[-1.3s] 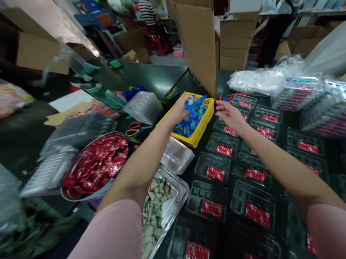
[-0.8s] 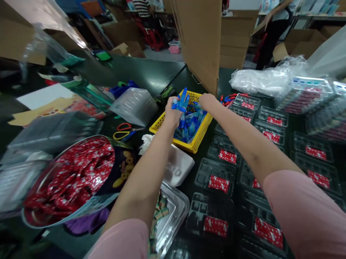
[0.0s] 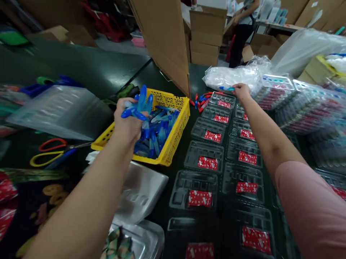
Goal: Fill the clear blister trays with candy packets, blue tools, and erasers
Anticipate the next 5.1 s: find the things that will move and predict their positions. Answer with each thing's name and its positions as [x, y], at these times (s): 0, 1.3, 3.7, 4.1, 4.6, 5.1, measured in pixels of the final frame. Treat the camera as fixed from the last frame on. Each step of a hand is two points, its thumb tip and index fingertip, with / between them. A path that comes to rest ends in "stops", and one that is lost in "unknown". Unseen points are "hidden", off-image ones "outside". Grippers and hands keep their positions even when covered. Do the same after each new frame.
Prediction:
bunch of blue pens: [138, 106] [156, 121] hidden [140, 119] [153, 161] [209, 215]
blue pen: hidden [167, 107] [221, 109] stops
blue pen: hidden hidden [175, 126] [216, 126] [209, 123] [212, 124]
left hand: [151, 108]/[134, 104] [166, 123]/[155, 111] unknown
right hand: [232, 89]/[230, 88] [170, 109]/[169, 108] [176, 119]/[183, 117] [227, 127]/[229, 125] [219, 128]/[215, 127] [222, 198]/[217, 185]

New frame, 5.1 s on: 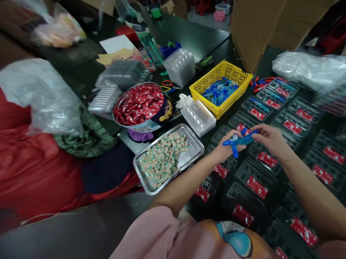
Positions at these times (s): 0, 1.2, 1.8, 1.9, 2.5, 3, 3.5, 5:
bunch of blue pens: [238, 141] [217, 147] [216, 157] [215, 157] [242, 139] [266, 128] [270, 128] [267, 121]
blue pen: [249, 136] [246, 115] stops
blue pen: hidden hidden [248, 136] [268, 118] [316, 102] [303, 101] [307, 101] [307, 101]
blue pen: hidden hidden hidden hidden hidden hidden [277, 126] [290, 111]
left hand: [248, 148]/[241, 138] [228, 150]/[219, 143] [229, 161]/[223, 154] [228, 159]/[221, 152] [258, 144]/[249, 136] [281, 134]/[271, 127] [287, 133]/[276, 127] [283, 120]/[277, 120]
right hand: [250, 137]/[249, 131] [254, 120]/[252, 120] [259, 135]/[258, 133] [277, 126]/[277, 125] [323, 108]/[321, 104] [316, 106]/[308, 102] [289, 124]/[280, 118] [295, 113]/[290, 111]

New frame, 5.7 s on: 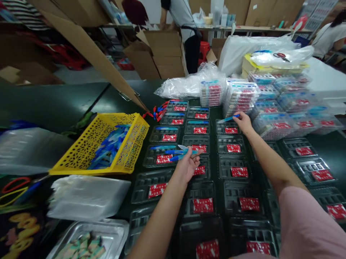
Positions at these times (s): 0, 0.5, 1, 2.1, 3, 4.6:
bunch of blue pens: [183, 153] [198, 150] [207, 171] [185, 175] hidden hidden
blue pen: hidden hidden [228, 132] [233, 137] stops
left hand: [193, 147]/[193, 149] [208, 146]/[211, 147] [219, 169]/[223, 166] [199, 175]/[198, 176] [191, 160]/[195, 158] [117, 138]/[108, 131]
right hand: [232, 118]/[233, 116] [221, 131]/[219, 131] [228, 134]/[225, 134] [199, 139]/[196, 135] [213, 151]/[209, 150] [199, 181]/[194, 180]

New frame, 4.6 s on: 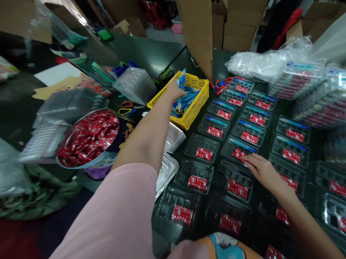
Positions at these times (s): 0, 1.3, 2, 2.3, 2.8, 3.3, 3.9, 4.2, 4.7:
bunch of blue pens: [181, 85] [256, 186] [282, 181] [295, 181] [317, 186] [343, 188] outside outside outside
blue pen: hidden [281, 159] [293, 162] stops
blue pen: hidden hidden [295, 194] outside [335, 165] outside stops
left hand: [187, 94]/[183, 85] [260, 179]/[259, 167] [292, 178]/[284, 162] [305, 176]/[298, 163] [328, 179]/[321, 167] outside outside outside outside
right hand: [245, 163]/[239, 160] [294, 165]/[289, 160] [308, 211]/[297, 203] outside outside/[343, 168] outside outside outside outside

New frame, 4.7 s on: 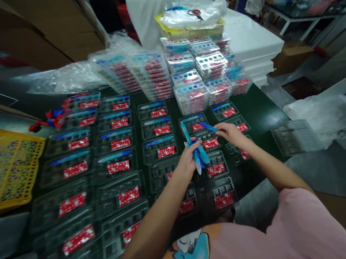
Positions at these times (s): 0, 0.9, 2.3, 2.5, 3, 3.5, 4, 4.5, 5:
bunch of blue pens: [195, 147] [203, 159] [192, 163] [181, 165] [180, 166] [188, 174] [187, 178] [181, 179] [166, 191]
blue pen: [210, 127] [232, 122] stops
blue pen: hidden [214, 159] [238, 141] stops
blue pen: hidden hidden [200, 172] [201, 139] [201, 136] [205, 136] stops
blue pen: hidden hidden hidden hidden hidden [197, 173] [210, 152] [207, 160] [210, 161]
left hand: [199, 143]/[194, 139] [211, 154]/[202, 144] [192, 157]/[191, 154] [179, 155]/[181, 152] [175, 156]/[178, 152] [183, 166]/[185, 162] [181, 169]/[185, 164] [173, 170]/[179, 164] [157, 182]/[163, 173]
right hand: [216, 133]/[213, 130] [211, 161]/[209, 153] [197, 175]/[196, 165] [202, 148]/[198, 143] [196, 150]/[196, 150] [200, 181]/[197, 178] [219, 157]/[216, 155] [213, 165]/[210, 161] [183, 194]/[181, 189]

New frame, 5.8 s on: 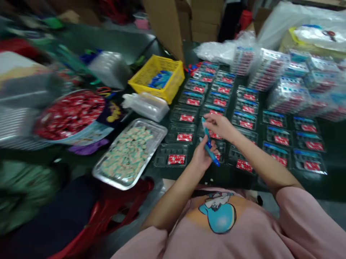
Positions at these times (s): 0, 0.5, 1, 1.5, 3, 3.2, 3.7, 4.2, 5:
bunch of blue pens: [211, 147] [241, 183] [250, 151] hidden hidden hidden hidden hidden hidden
blue pen: [205, 127] [289, 158] [270, 166] [269, 166] hidden hidden hidden hidden hidden
bunch of blue pens: hidden hidden hidden hidden [158, 77] [164, 78] [165, 75] [130, 45] [173, 113]
left hand: [207, 135]/[211, 137] [252, 183]/[250, 178] [248, 154]/[252, 149] [246, 151]/[249, 151] [155, 74]/[154, 67] [165, 81]/[163, 72] [167, 84]/[164, 75] [138, 52]/[131, 45] [182, 115]/[181, 114]
right hand: [202, 124]/[201, 120] [290, 166]/[286, 156] [277, 169]/[273, 164] [279, 171]/[275, 166] [234, 136]/[230, 134] [234, 137]/[230, 134] [229, 132]/[226, 131] [218, 126]/[215, 126] [217, 129]/[213, 127]

